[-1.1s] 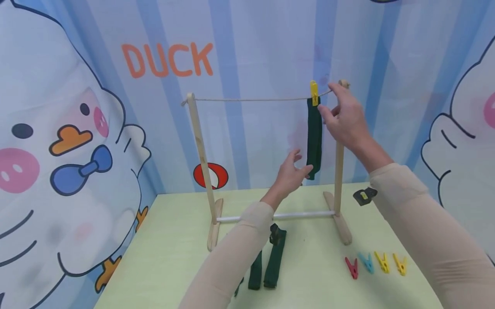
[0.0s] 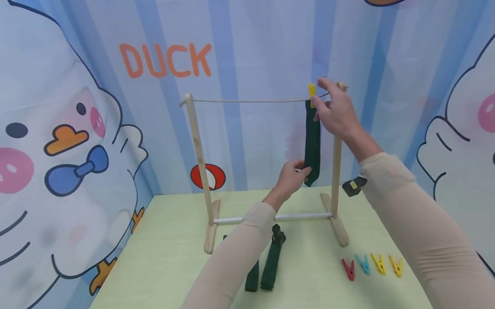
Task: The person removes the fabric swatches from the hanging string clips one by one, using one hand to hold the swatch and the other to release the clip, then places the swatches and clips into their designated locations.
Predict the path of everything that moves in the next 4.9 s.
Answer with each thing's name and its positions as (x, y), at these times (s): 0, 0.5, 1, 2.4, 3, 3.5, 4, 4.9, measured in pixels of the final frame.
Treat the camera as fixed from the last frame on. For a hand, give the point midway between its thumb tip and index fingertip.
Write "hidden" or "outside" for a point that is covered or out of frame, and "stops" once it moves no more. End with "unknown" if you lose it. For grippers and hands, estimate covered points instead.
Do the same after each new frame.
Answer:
dark green fabric swatch: (312, 142) (313, 144) (313, 145) (308, 162) (304, 181) (295, 188) (292, 197) (296, 205)
yellow clothespin: (312, 94) (313, 96) (313, 97) (319, 90) (321, 88) (332, 117) (355, 139) (376, 196)
left hand: (306, 167) (306, 169) (305, 168) (301, 173) (299, 176) (290, 181) (288, 188) (290, 196)
right hand: (308, 92) (308, 93) (306, 95) (311, 89) (315, 89) (325, 117) (346, 138) (363, 188)

